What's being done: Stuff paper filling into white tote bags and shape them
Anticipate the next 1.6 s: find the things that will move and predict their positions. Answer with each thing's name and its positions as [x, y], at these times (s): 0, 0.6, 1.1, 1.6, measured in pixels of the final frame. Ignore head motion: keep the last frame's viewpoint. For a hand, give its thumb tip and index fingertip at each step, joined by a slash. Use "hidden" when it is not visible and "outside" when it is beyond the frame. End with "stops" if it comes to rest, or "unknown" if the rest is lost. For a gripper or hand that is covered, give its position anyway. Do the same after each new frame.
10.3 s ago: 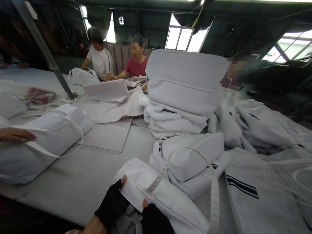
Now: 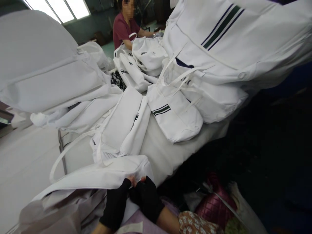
white tote bag: [95, 182] [96, 190] [97, 201] [92, 203]
crumpled paper filling: [68, 211] [57, 210] [62, 207] [47, 195]
left hand: [132, 176]/[130, 175] [114, 191]/[118, 189] outside/[94, 224] [103, 213]/[114, 196]

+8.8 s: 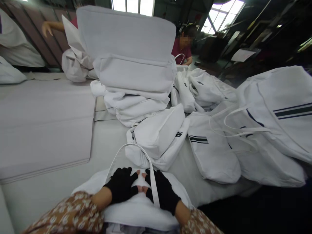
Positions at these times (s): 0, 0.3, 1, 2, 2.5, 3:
white tote bag: [136, 203] [136, 201] [131, 207] [133, 209] [133, 208] [138, 205]
left hand: [139, 186]/[139, 171] [141, 182]/[143, 170] [131, 210]/[144, 186] [136, 233]/[139, 199] [138, 200]/[137, 193] [135, 197]/[134, 187]
right hand: [145, 187]/[143, 172] [152, 169]/[151, 167] [147, 233]/[151, 231] [155, 198]/[161, 203] [155, 188]/[160, 192] [187, 185]/[182, 181]

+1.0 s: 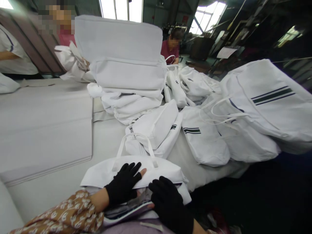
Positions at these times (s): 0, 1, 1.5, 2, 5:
white tote bag: [136, 185] [137, 187] [137, 187] [141, 185] [110, 194]
left hand: [136, 190]/[146, 168] [141, 206]/[142, 179] [141, 180]/[140, 176] [138, 180]/[137, 173] [110, 205]/[105, 182]
right hand: [150, 200]/[153, 199] [155, 177]/[161, 181] [155, 168]/[160, 173] [182, 164]/[178, 162] unknown

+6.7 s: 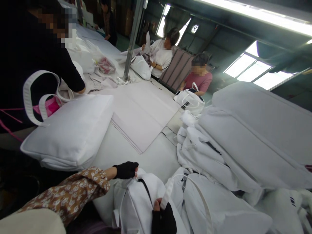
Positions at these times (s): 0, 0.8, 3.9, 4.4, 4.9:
white tote bag: [141, 205] [142, 208] [150, 221] [155, 219] [145, 206]
left hand: [135, 176]/[135, 173] [140, 184]/[138, 176] [153, 199]/[147, 196] [151, 179]/[141, 183] [142, 159]/[138, 165]
right hand: [158, 201]/[160, 199] [157, 202]/[160, 201] [178, 208]/[172, 204] [177, 222]/[175, 225] [155, 184]/[152, 183]

